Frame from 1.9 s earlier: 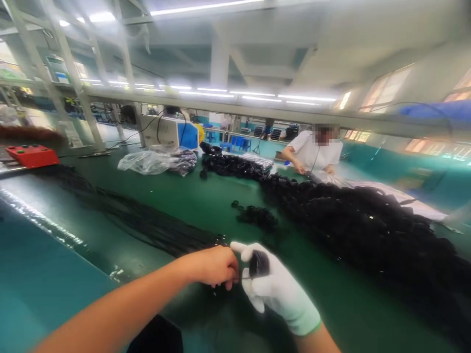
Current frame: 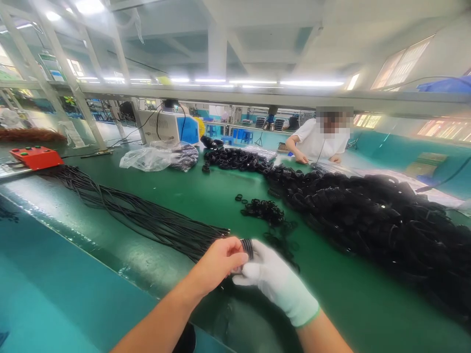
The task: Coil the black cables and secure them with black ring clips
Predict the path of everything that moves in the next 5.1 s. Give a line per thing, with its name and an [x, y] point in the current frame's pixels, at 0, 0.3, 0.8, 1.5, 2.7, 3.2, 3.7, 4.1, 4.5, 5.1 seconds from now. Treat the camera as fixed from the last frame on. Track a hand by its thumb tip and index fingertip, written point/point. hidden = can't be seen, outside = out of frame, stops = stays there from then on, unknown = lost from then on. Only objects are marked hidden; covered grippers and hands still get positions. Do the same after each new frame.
black cable: [247, 250] [241, 257] [254, 255] [246, 250] [350, 208] [264, 231] [173, 255] [211, 206] [233, 208] [246, 256]
left hand: [245, 256]/[242, 260] [230, 252]/[246, 246] [240, 240]/[247, 229] [239, 243]/[248, 235] [225, 240]/[226, 231] [174, 245]/[181, 243] [170, 256]/[173, 256] [203, 201]/[213, 206] [217, 192]/[224, 197] [248, 240]/[245, 250]
right hand: [246, 270]/[239, 249] [236, 280]/[232, 251] [265, 246]/[240, 251] [245, 261]/[236, 248] [343, 210]/[351, 197] unknown

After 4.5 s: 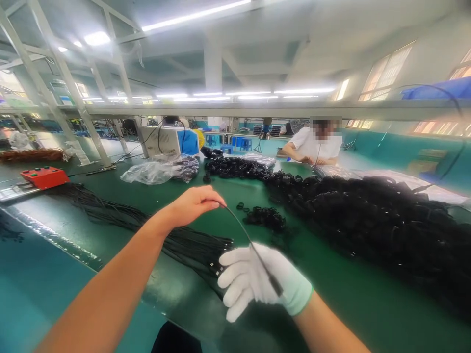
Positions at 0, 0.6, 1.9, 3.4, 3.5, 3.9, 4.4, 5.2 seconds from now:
black cable: [234, 218] [249, 264] [263, 283] [253, 291] [258, 277] [253, 284] [249, 285] [241, 297]
left hand: [218, 203]/[225, 207] [251, 248]/[248, 258] [248, 249]/[248, 258] [241, 262]/[242, 269] unknown
right hand: [254, 234]/[223, 260] [241, 286]/[220, 299] [267, 270]/[245, 267] [257, 284]/[240, 276] [262, 265]/[248, 257] [246, 271]/[235, 265] [249, 268]/[240, 260] [238, 287]/[226, 288]

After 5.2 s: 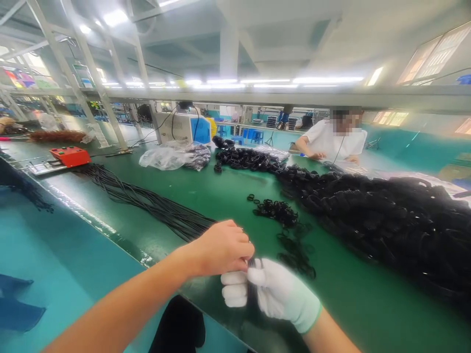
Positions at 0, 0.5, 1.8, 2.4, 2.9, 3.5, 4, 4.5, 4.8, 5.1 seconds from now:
black cable: [252, 282] [256, 298] [255, 289] [259, 295] [261, 312] [257, 276] [256, 272] [252, 268] [249, 273] [249, 275]
left hand: [249, 266]/[241, 260] [248, 269]/[241, 272] [244, 280]/[251, 277] [247, 281]/[263, 274] [248, 284]/[266, 284] [245, 257]/[258, 253] [245, 253]/[251, 254] [239, 258]/[250, 257] [245, 265]/[244, 262] [242, 259]/[242, 263]
right hand: [250, 273]/[237, 273] [253, 279]/[235, 289] [252, 316]/[244, 339] [257, 324]/outside [272, 333]/[247, 342] [251, 284]/[235, 266] [248, 270]/[239, 269] [238, 290]/[235, 267] [235, 291]/[232, 266] [236, 293]/[234, 272]

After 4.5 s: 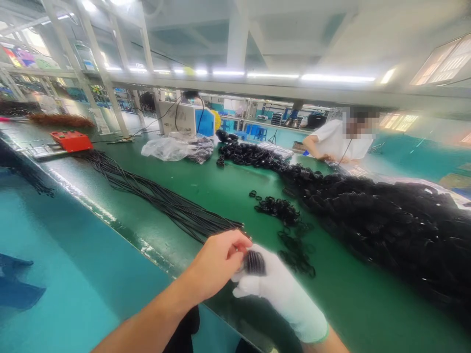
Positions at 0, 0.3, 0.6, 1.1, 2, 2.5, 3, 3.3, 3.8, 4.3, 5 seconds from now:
black cable: [255, 264] [252, 269] [251, 271] [250, 274] [249, 282] [251, 280] [253, 267] [256, 272] [258, 270] [323, 238] [275, 251]
left hand: [242, 253]/[252, 253] [248, 261]/[247, 258] [246, 254]/[245, 258] [241, 258]/[245, 262] [243, 269]/[244, 274] [246, 264]/[245, 267] [238, 259]/[249, 260] [246, 247]/[251, 249] [245, 252]/[261, 254] [263, 258]/[265, 261] [259, 249]/[257, 255]
right hand: [240, 285]/[237, 262] [236, 286]/[233, 261] [237, 288]/[235, 267] [236, 296]/[234, 273] [238, 316]/[232, 282] [240, 310]/[233, 280] [240, 293]/[234, 276] [253, 268]/[238, 264] [247, 279]/[238, 271] [319, 226]/[314, 223] [258, 246]/[261, 240]

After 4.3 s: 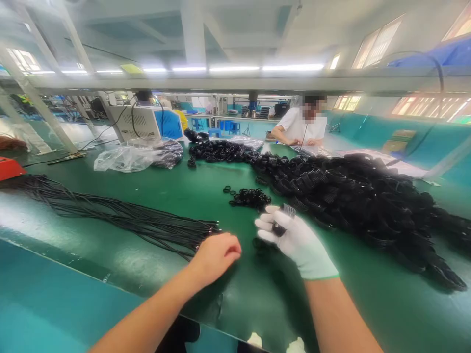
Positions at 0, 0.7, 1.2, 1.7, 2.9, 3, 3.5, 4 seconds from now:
black cable: [283, 221] [243, 243] [244, 246] [245, 251] [245, 249] [245, 244] [232, 244] [228, 237]
left hand: [235, 253]/[238, 255] [228, 246]/[228, 252] unknown
right hand: [277, 210]/[274, 208] [224, 244]/[230, 236] unknown

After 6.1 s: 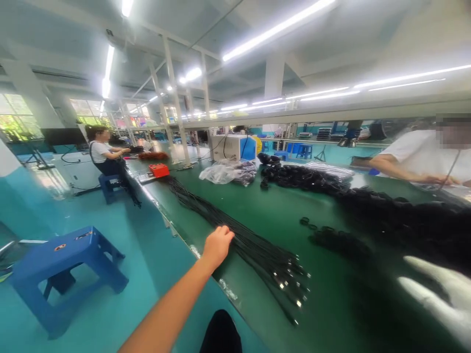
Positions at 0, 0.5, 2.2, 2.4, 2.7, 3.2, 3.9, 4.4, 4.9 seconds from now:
black cable: [233, 236] [276, 223] [345, 321] [380, 306] [351, 317] [354, 301] [341, 309] [330, 320] [328, 313]
left hand: [228, 239]/[234, 241] [251, 207]/[256, 206] [326, 275]/[326, 280] unknown

